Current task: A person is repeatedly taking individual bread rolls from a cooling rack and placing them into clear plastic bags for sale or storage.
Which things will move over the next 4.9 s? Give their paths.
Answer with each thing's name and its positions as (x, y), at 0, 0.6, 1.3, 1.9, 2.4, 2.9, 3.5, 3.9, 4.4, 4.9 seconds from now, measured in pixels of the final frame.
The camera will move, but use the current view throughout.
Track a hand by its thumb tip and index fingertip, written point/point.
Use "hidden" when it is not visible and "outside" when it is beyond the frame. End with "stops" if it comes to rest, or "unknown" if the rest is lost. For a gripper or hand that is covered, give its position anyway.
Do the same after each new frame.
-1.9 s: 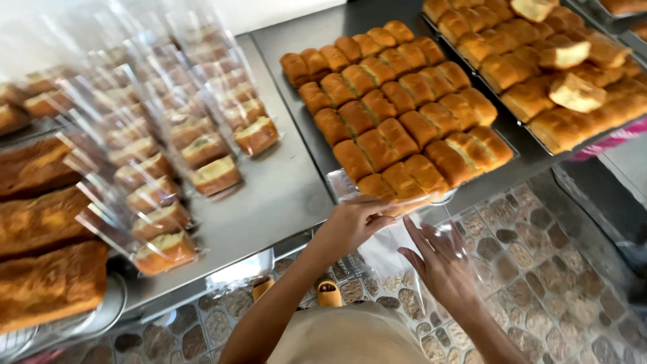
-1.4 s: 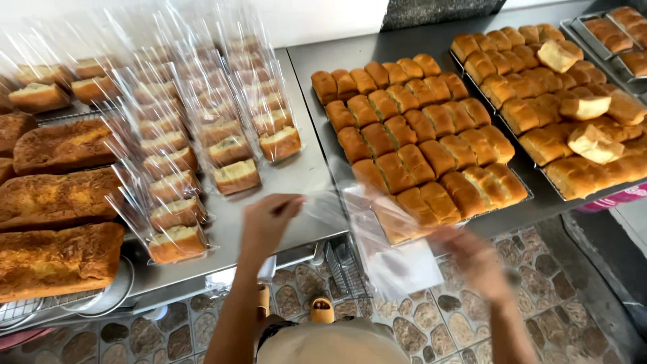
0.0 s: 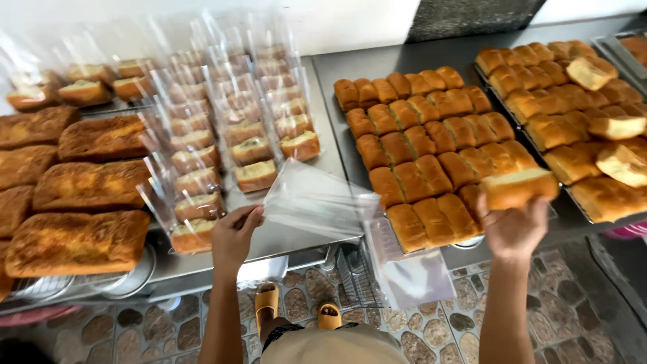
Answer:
golden bread roll: (520, 189) (371, 244) (365, 208) (370, 216) (361, 211) (361, 211) (363, 215) (365, 220) (354, 238) (281, 218)
clear plastic bag: (318, 202) (310, 209) (361, 181) (371, 189) (362, 194) (365, 207) (372, 219) (382, 228) (378, 250) (292, 204)
left hand: (260, 210)/(260, 208) (260, 202)/(258, 194) (330, 223)/(326, 205) (342, 227)/(341, 204) (352, 227)/(346, 204) (358, 231)/(348, 212) (358, 232)/(347, 215) (340, 234)/(326, 208) (360, 263)/(350, 212) (273, 210)/(262, 200)
right hand: (543, 201)/(521, 169) (391, 253)/(374, 232) (372, 235)/(377, 209) (366, 243)/(382, 222) (362, 241)/(388, 209) (347, 243)/(377, 213) (360, 243)/(373, 219) (373, 245)/(376, 224) (359, 263)/(364, 232) (401, 199)/(389, 198)

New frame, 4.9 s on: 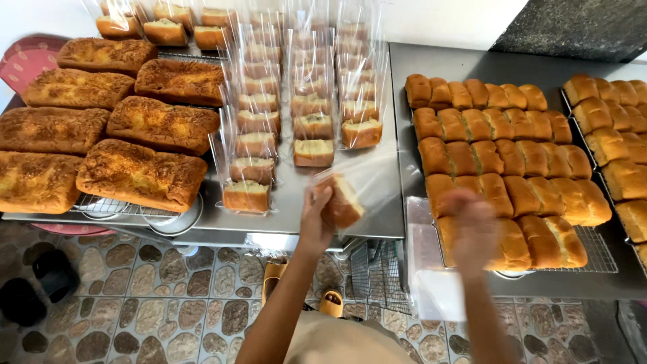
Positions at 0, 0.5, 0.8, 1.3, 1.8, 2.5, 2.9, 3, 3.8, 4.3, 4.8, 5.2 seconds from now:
golden bread roll: (338, 201) (343, 202) (315, 185) (311, 176) stops
clear plastic bag: (352, 190) (342, 186) (315, 169) (311, 163) stops
clear plastic bag: hidden hidden hidden hidden (447, 274) (449, 276) (451, 276) (453, 279) (411, 293) (408, 272) (384, 230) (386, 208)
left hand: (333, 191)/(321, 179) (323, 220)/(319, 202) (307, 202)/(296, 189) (338, 230)/(341, 222) (431, 303)/(430, 289) (442, 312)/(438, 314) (455, 316)/(451, 312) (456, 323)/(455, 320) (370, 246)/(372, 234) (371, 249)/(369, 243) (339, 214)/(336, 214) (333, 199)/(332, 200)
right hand: (467, 212)/(453, 209) (360, 215)/(365, 200) (333, 199)/(341, 178) (374, 229)/(366, 237) (415, 335)/(403, 350) (464, 337)/(451, 329) (452, 319)/(448, 307) (438, 318)/(437, 295) (383, 282)/(384, 253) (377, 275)/(387, 244) (454, 282)/(445, 264) (568, 256)/(573, 266)

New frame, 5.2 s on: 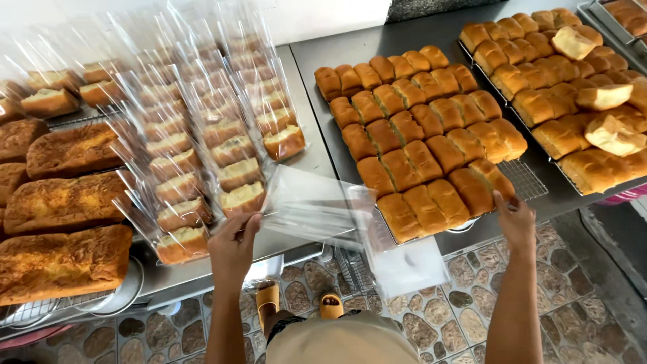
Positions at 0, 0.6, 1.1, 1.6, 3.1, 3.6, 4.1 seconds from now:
golden bread roll: (494, 182) (568, 182) (433, 218) (371, 248) (366, 214) (380, 209) (362, 215)
clear plastic bag: (315, 207) (316, 209) (310, 203) (309, 204) (368, 180) (377, 183) (364, 199)
left hand: (259, 218)/(261, 218) (256, 220)/(258, 217) (251, 211)/(251, 210) (263, 203)/(261, 197) (327, 221)/(330, 203) (351, 238)/(358, 217) (342, 226)/(341, 203)
right hand: (497, 192)/(507, 198) (594, 200)/(568, 170) (438, 218)/(429, 196) (389, 258)/(361, 231) (380, 251)/(367, 213) (360, 240)/(380, 216) (361, 239)/(367, 217)

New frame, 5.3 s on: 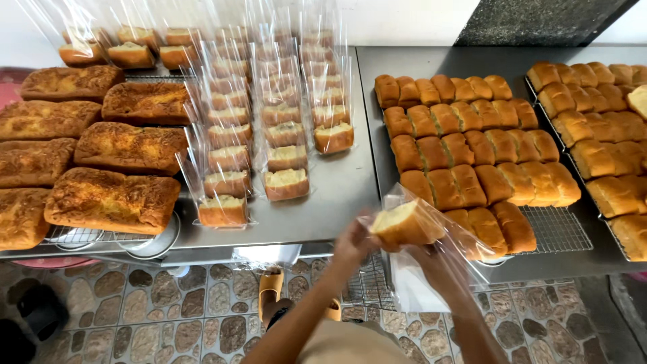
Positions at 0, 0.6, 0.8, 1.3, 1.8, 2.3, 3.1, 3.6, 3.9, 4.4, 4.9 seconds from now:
golden bread roll: (406, 225) (397, 234) (397, 230) (324, 209) (310, 215) (294, 202) stops
clear plastic bag: (425, 235) (419, 253) (415, 245) (337, 186) (305, 198) (298, 186) stops
clear plastic bag: hidden hidden hidden hidden hidden hidden (431, 263) (431, 265) (434, 266) (406, 288) (405, 292)
left hand: (384, 242)/(376, 217) (405, 257)/(405, 212) (409, 253)/(403, 204) (312, 198)/(308, 188) (295, 235)/(286, 218) (282, 226)/(270, 232) (422, 309)/(422, 291) (420, 298)/(422, 305) (439, 299)/(435, 298) (436, 338)/(437, 334) (360, 263)/(362, 256)
right hand: (415, 251)/(404, 245) (396, 254)/(405, 245) (402, 255)/(403, 241) (406, 222)/(401, 216) (334, 235)/(339, 216) (326, 228)/(324, 222) (496, 334)/(487, 320) (437, 319)/(431, 311) (434, 306)/(430, 297) (389, 293)/(394, 266) (376, 295)/(374, 267)

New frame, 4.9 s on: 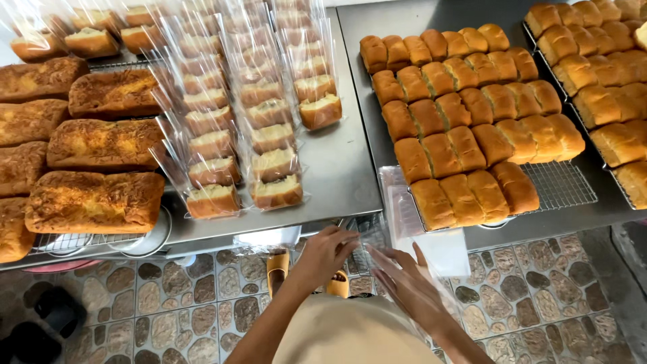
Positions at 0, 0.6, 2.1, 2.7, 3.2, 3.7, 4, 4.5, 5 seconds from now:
golden bread roll: (515, 187) (515, 187) (537, 193) (415, 247) (417, 257) (418, 208) (420, 215) (410, 211) (416, 208)
clear plastic bag: (404, 268) (405, 260) (353, 186) (371, 196) (389, 215) (427, 180) (426, 193) (415, 190) (417, 196)
left hand: (356, 243)/(358, 235) (363, 246)/(360, 248) (298, 189)/(297, 183) (323, 185)/(324, 179) (337, 204)/(341, 198) (396, 229)/(390, 199) (400, 247)/(401, 215) (375, 212)/(390, 199) (383, 220)/(387, 198)
right hand: (376, 273)/(371, 246) (382, 273)/(377, 246) (553, 214)/(530, 165) (441, 269)/(418, 232) (447, 277)/(422, 243) (410, 241)/(422, 218) (404, 244)/(424, 231) (398, 247)/(437, 211) (434, 242)/(435, 210)

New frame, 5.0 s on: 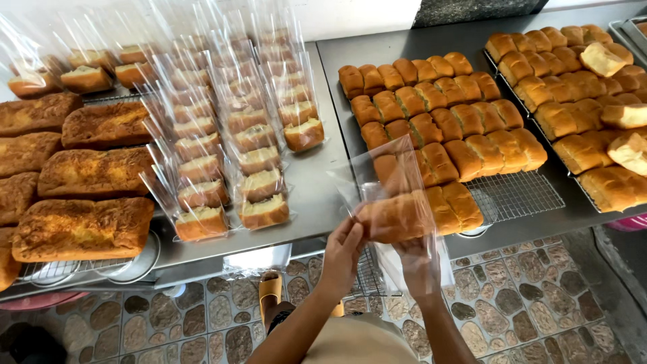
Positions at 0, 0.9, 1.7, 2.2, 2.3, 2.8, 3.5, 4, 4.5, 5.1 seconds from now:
golden bread roll: (395, 217) (398, 221) (393, 224) (392, 241) (391, 240) (326, 211) (337, 203) (309, 157) stops
clear plastic bag: (395, 205) (403, 218) (410, 234) (417, 260) (417, 259) (352, 200) (333, 185) (304, 142) stops
left hand: (362, 227)/(367, 208) (382, 243)/(388, 229) (391, 248)/(385, 225) (389, 269)/(386, 212) (391, 268)/(386, 211) (331, 206)/(311, 188) (327, 225)/(315, 202) (320, 183)/(289, 161) (393, 282)/(393, 269) (399, 287)/(401, 287)
right hand: (414, 248)/(413, 218) (392, 249)/(402, 224) (395, 252)/(412, 222) (409, 278)/(393, 257) (394, 270)/(394, 239) (439, 209)/(437, 207) (353, 211)/(359, 192) (320, 166)/(330, 142) (426, 249)/(405, 267) (442, 301)/(434, 289)

